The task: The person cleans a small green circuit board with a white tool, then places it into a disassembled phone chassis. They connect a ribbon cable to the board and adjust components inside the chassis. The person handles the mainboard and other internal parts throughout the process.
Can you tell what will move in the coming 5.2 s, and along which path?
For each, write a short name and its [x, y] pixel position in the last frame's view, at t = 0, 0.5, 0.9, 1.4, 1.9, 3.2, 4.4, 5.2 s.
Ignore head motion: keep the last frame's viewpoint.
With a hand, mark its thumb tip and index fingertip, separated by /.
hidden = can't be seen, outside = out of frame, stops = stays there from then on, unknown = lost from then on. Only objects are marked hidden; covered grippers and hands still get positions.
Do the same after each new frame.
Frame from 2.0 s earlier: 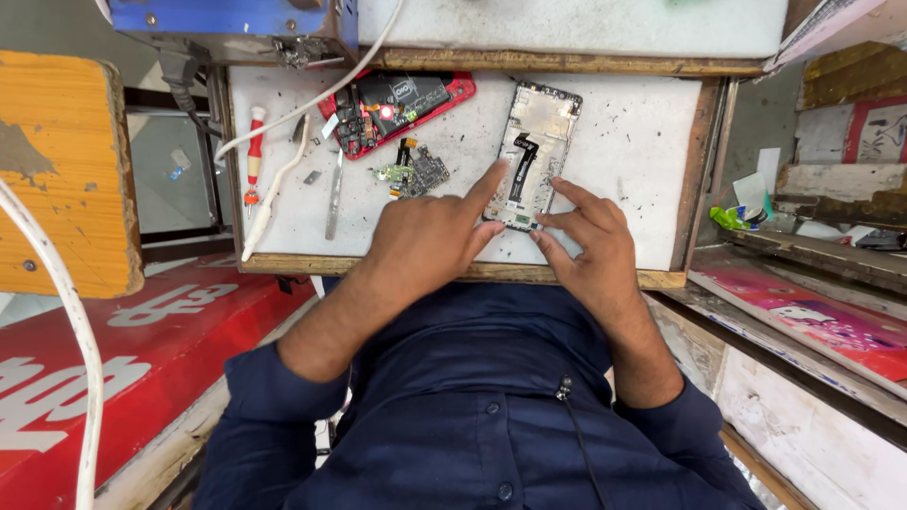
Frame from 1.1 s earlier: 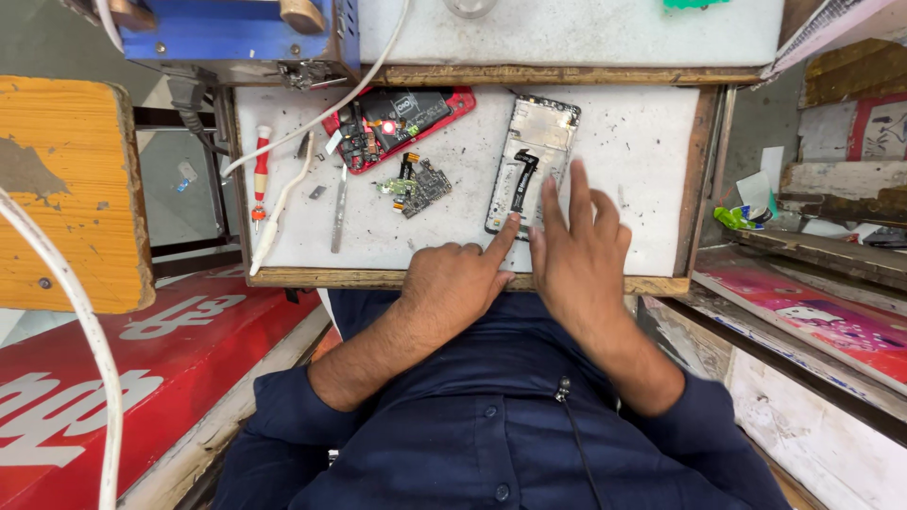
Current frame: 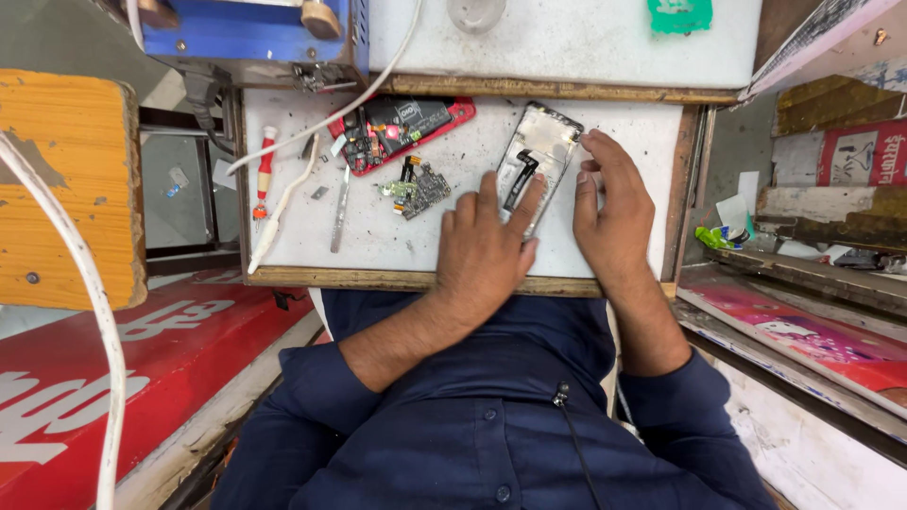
phone chassis with black ribbon cable: [534, 169] [545, 174] [517, 157] [529, 164] [532, 162] [535, 160] stops
left hand: [533, 244]/[539, 174] [523, 247]/[498, 153] [507, 214]/[485, 177] [512, 219]/[490, 184] [509, 215]/[488, 184] [510, 212]/[495, 186] [513, 218]/[499, 192] [514, 217]/[500, 192]
right hand: [587, 175]/[588, 137] [539, 220]/[589, 154] [533, 189]/[540, 153] [538, 190]/[544, 166] [538, 185]/[539, 161] [540, 189]/[539, 143] [544, 198]/[540, 154] [544, 207]/[544, 155]

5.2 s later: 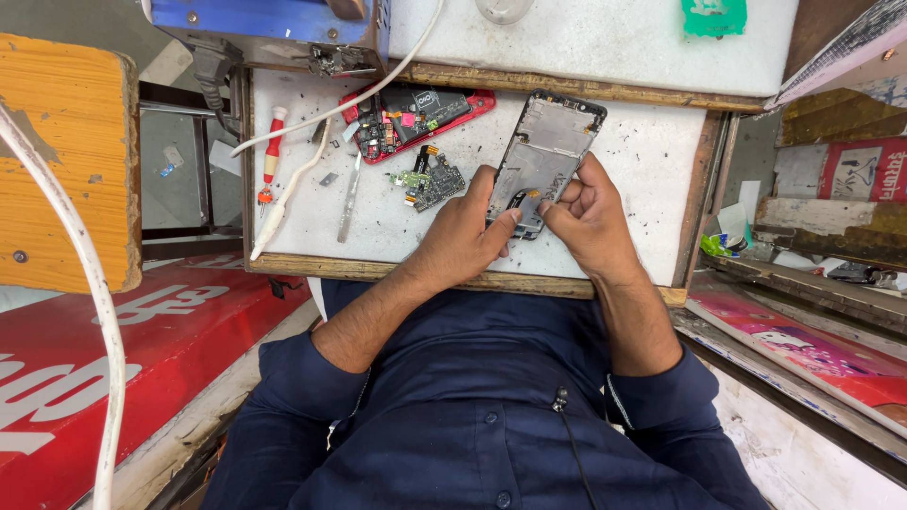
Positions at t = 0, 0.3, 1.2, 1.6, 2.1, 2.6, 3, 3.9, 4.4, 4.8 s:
right hand: [546, 207]/[548, 155] [548, 201]/[551, 149] [551, 190]/[552, 149] [550, 192]/[552, 153] [549, 189]/[552, 150] [543, 201]/[546, 158] [537, 207]/[539, 158] [538, 201]/[539, 163] stops

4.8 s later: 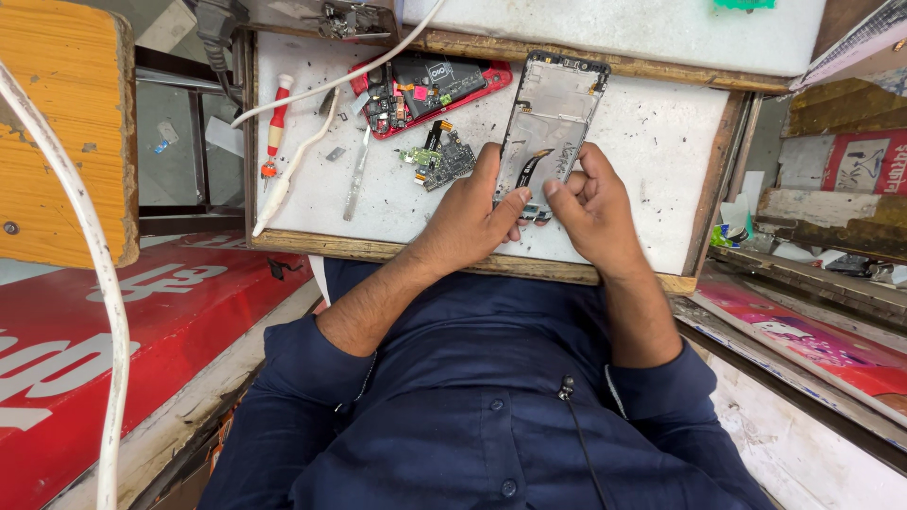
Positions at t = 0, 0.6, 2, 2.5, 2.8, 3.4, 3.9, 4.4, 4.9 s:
phone chassis with black ribbon cable: [550, 137] [550, 136] [559, 146] stops
right hand: [550, 183]/[549, 150] [553, 191]/[551, 143] [576, 157]/[568, 159] [580, 154]/[569, 157] [570, 169]/[568, 157] [570, 175]/[568, 147] [580, 156]/[562, 150] [588, 151]/[566, 154] [590, 146]/[566, 160]

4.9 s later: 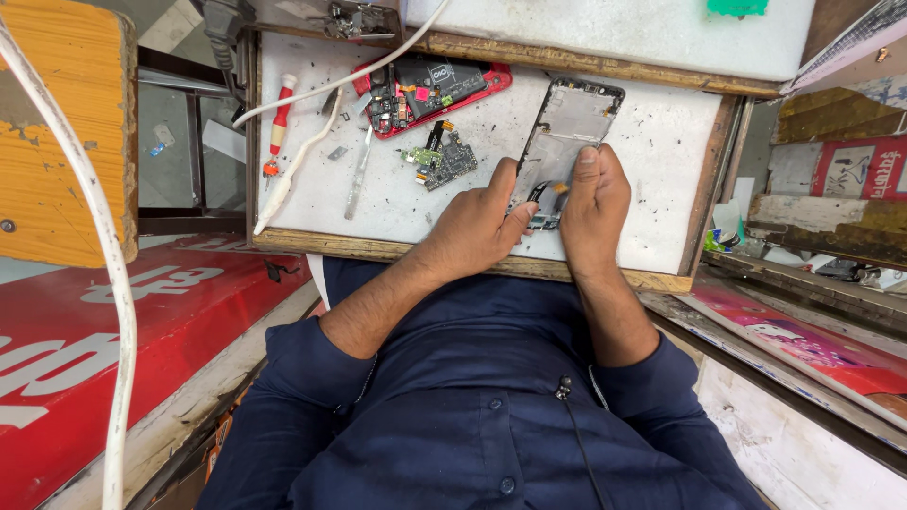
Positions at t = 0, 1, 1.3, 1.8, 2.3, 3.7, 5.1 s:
phone chassis with black ribbon cable: [563, 153] [559, 150] [553, 149] [553, 148] [554, 149] [540, 125] [526, 122]
left hand: [532, 208]/[516, 171] [531, 206]/[516, 174] [528, 205]/[513, 179] [529, 207]/[510, 174] [529, 210]/[511, 173] [513, 181]/[513, 169] [514, 182]/[512, 168]
right hand: [586, 151]/[562, 164] [578, 158]/[571, 134] [569, 166]/[560, 138] [573, 160]/[565, 138] [578, 147]/[565, 149] [556, 169]/[548, 152] [542, 181]/[539, 184]

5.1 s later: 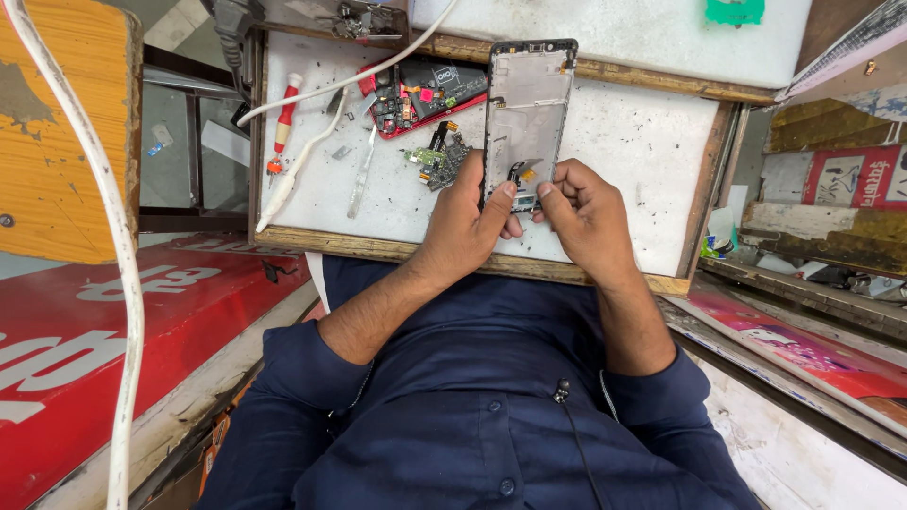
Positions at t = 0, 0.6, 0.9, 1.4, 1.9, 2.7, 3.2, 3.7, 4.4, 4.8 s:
phone chassis with black ribbon cable: [526, 127] [546, 151] [545, 150] [560, 154] [548, 155] [538, 157] stops
thin metal scalpel: [361, 174] [361, 174] [361, 174] [361, 174] [361, 174] [395, 190] [555, 165] [551, 174] [552, 161] [552, 159]
left hand: [513, 186]/[511, 173] [526, 207]/[518, 198] [526, 205]/[516, 191] [532, 209]/[526, 193] [443, 199]/[435, 159] [383, 220]/[394, 173] [517, 194]/[539, 165] [512, 204]/[533, 176] [516, 198]/[536, 164] [517, 194]/[536, 163]
right hand: [541, 186]/[538, 189] [628, 129]/[586, 144] [568, 167]/[571, 134] [585, 159]/[586, 147] [579, 167]/[573, 148] [585, 188]/[585, 166] [591, 186]/[583, 163] [568, 197]/[570, 169] [566, 195]/[571, 166] [573, 192]/[571, 166]

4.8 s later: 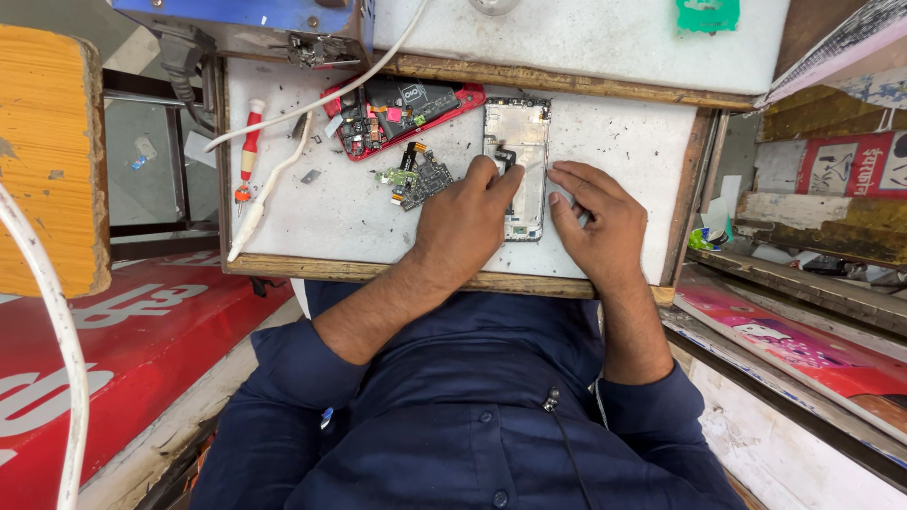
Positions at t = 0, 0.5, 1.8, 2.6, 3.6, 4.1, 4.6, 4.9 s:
thin metal scalpel: [530, 167] [533, 181] [528, 207] [396, 217] [307, 172] [290, 200] stops
small green circuit board: [398, 178] [398, 178] [398, 178] [398, 178] [398, 178] [391, 175] [499, 232] [505, 239]
left hand: [498, 202]/[516, 170] [508, 221]/[519, 186] [507, 243]/[515, 209] [374, 237]/[387, 213] [292, 170]/[279, 155] [386, 182]/[386, 160] [488, 249]/[485, 239] [491, 253]/[489, 244]
right hand: [554, 197]/[552, 171] [550, 199]/[550, 172] [565, 194]/[545, 177] [575, 238]/[550, 237] [554, 218]/[549, 210] [565, 206]/[557, 197] [523, 256]/[526, 230] [523, 241]/[526, 232]

